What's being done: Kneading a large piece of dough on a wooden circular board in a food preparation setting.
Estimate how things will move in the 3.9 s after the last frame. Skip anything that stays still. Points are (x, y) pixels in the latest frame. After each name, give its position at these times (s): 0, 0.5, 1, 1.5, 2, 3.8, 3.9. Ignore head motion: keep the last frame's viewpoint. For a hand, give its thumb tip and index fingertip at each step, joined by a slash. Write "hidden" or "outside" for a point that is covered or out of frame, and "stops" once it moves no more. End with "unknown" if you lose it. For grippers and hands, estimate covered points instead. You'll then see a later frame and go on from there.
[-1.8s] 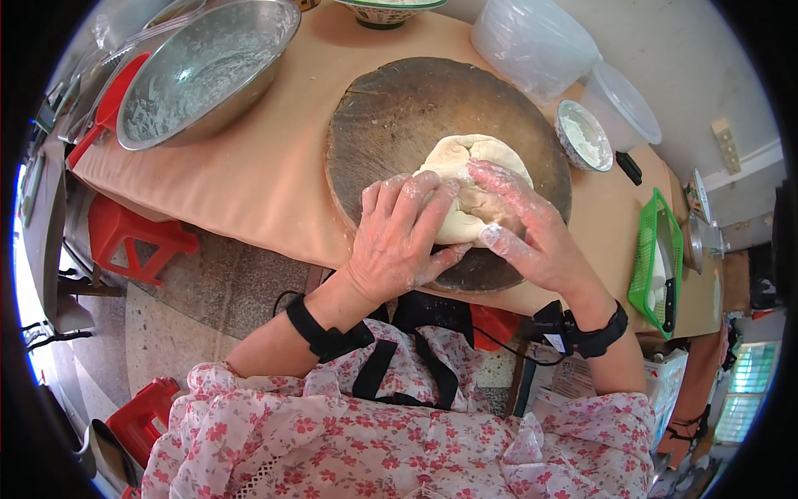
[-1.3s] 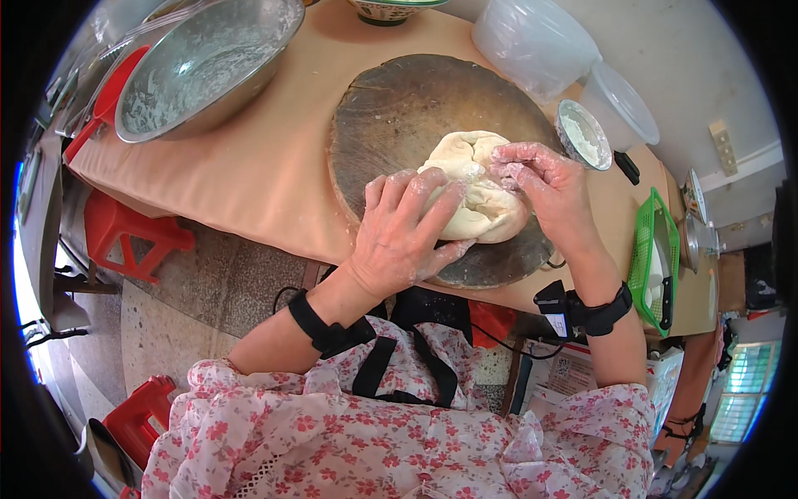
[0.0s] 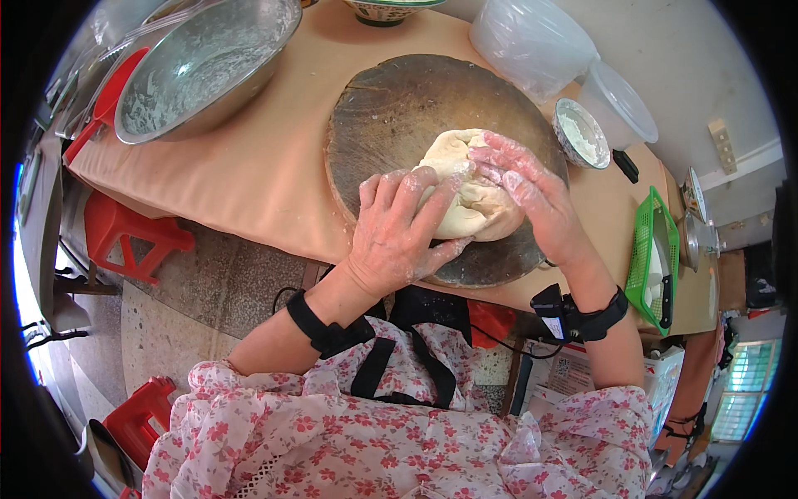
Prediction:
left hand: (452, 242)/(452, 183) (453, 240)/(452, 182) (452, 241)/(452, 184) (451, 241)/(453, 184) (458, 225)/(453, 166) (488, 155)/(481, 133) (486, 159)/(479, 137)
right hand: (509, 175)/(484, 144) (530, 192)/(501, 165) (514, 187)/(502, 164) (506, 206)/(493, 182) (504, 186)/(491, 172) (508, 170)/(500, 143) (503, 173)/(496, 144)

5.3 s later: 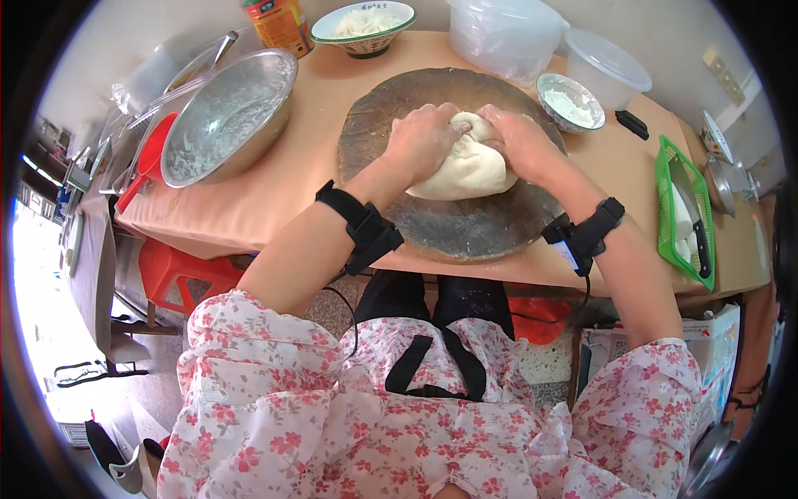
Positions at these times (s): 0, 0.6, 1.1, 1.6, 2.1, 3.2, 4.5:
large piece of pale dough: (464, 160) (473, 205) (471, 173) (471, 171) (474, 198) (467, 184) (512, 167)
left hand: (463, 127)/(453, 122) (462, 225)/(472, 206) (465, 147)/(466, 130) (460, 151)/(471, 137) (472, 204)/(478, 165) (459, 184)/(470, 144) (514, 157)/(512, 122)
right hand: (485, 135)/(480, 125) (510, 222)/(502, 200) (498, 146)/(489, 140) (496, 157)/(495, 143) (497, 209)/(492, 156) (488, 175)/(491, 143) (532, 141)/(539, 144)

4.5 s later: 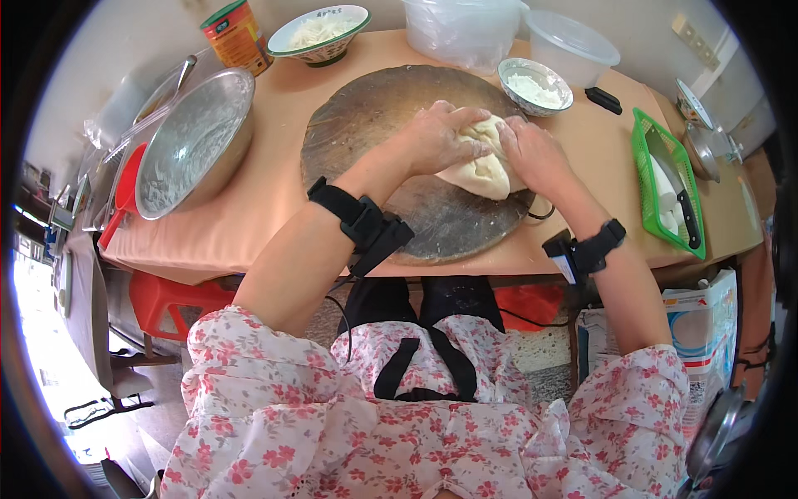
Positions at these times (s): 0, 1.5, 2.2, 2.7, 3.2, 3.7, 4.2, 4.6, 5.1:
large piece of pale dough: (481, 158) (437, 202) (418, 158) (428, 167) (420, 165) (424, 152) (438, 170) (425, 201) (421, 172)
left hand: (482, 149)/(477, 113) (412, 173)/(413, 147) (420, 124)/(405, 108) (407, 168)/(413, 141) (418, 199)/(410, 135) (419, 161)/(409, 114) (426, 137)/(414, 128) (423, 193)/(421, 168) (415, 123)/(404, 128)
right hand: (499, 129)/(508, 132) (446, 151)/(457, 151) (439, 133)/(438, 111) (445, 172)/(432, 117) (446, 158)/(426, 127) (448, 131)/(425, 107) (435, 121)/(436, 118) (438, 186)/(439, 169) (428, 130)/(437, 126)

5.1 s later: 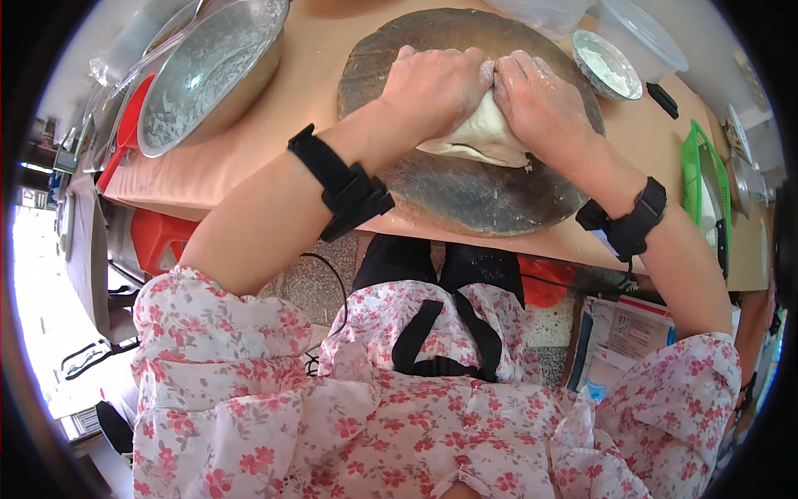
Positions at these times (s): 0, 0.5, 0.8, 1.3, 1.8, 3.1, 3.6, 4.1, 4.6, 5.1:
large piece of pale dough: (480, 127) (474, 115) (485, 143) (493, 148) (494, 117) (534, 150) (530, 115) (544, 142) (541, 156) (536, 152)
left hand: (482, 72)/(465, 75) (474, 67)/(461, 68) (485, 138)/(489, 96) (493, 159)/(499, 103) (497, 90)/(483, 68) (521, 192)/(535, 115) (519, 128)/(507, 66) (546, 141)/(518, 98) (524, 196)/(510, 132) (525, 203)/(523, 136)
right hand: (497, 83)/(506, 81) (489, 71)/(490, 75) (509, 151)/(507, 109) (512, 173)/(517, 112) (515, 108)/(513, 78) (565, 149)/(561, 115) (567, 99)/(567, 77) (566, 111)/(575, 82) (525, 154)/(569, 106) (545, 151)/(562, 103)

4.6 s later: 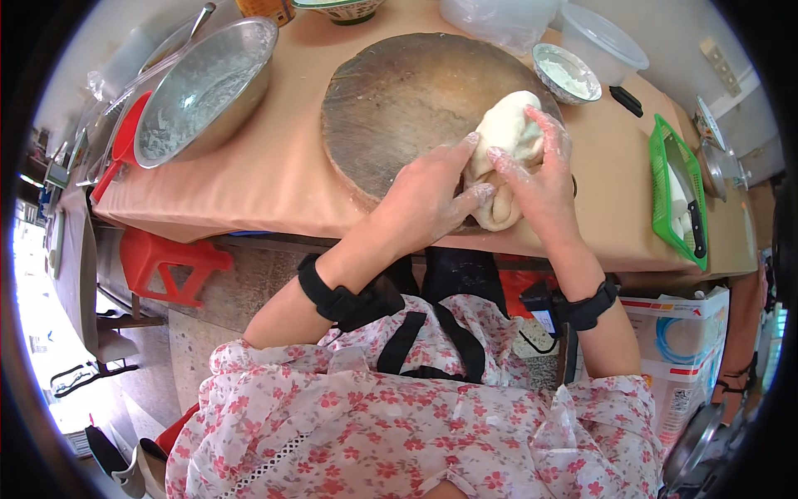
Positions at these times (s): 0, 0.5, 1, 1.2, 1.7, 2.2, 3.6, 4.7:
large piece of pale dough: (506, 158) (500, 154) (556, 169) (526, 179) (412, 136) (417, 132) (447, 138) (443, 154)
left hand: (491, 194)/(476, 139) (494, 200)/(486, 140) (545, 229)/(547, 159) (510, 232)/(514, 166) (398, 178)/(385, 125) (453, 197)/(395, 107) (459, 206)/(462, 149) (466, 214)/(464, 169)
right hand: (491, 159)/(529, 111) (509, 153)/(522, 109) (559, 168)/(571, 139) (527, 174)/(542, 144) (409, 122)/(427, 91) (438, 107)/(453, 111) (493, 85)/(495, 93) (429, 180)/(438, 171)

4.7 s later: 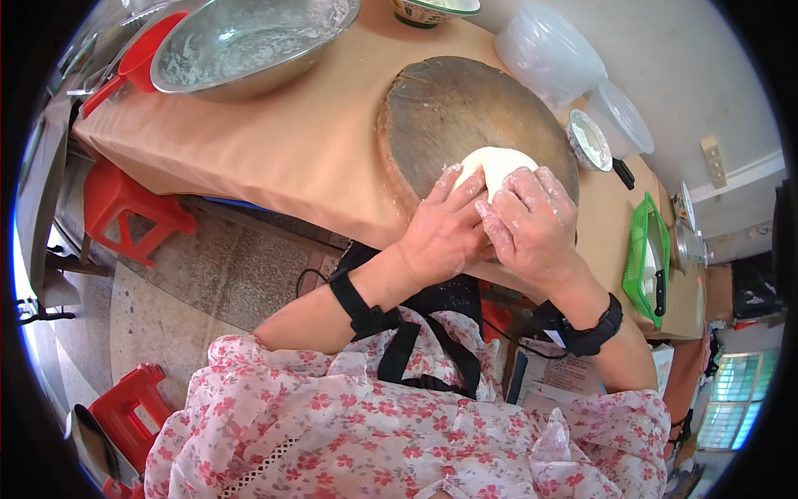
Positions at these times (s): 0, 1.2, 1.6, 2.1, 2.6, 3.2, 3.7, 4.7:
large piece of pale dough: (496, 187) (493, 171) (485, 173) (481, 176) (487, 166) (491, 170) (503, 178) (503, 163)
left hand: (491, 243)/(505, 204) (485, 236)/(500, 193) (481, 232)/(498, 187) (479, 241)/(495, 196) (480, 236)/(506, 189) (461, 226)/(495, 203) (479, 233)/(498, 214) (485, 224)/(506, 197)
right hand: (487, 209)/(498, 203) (512, 96)/(505, 110) (500, 163)/(488, 138) (478, 200)/(488, 151) (490, 119)/(486, 111) (491, 105)/(482, 118) (499, 177)/(519, 146) (502, 108)/(510, 113)

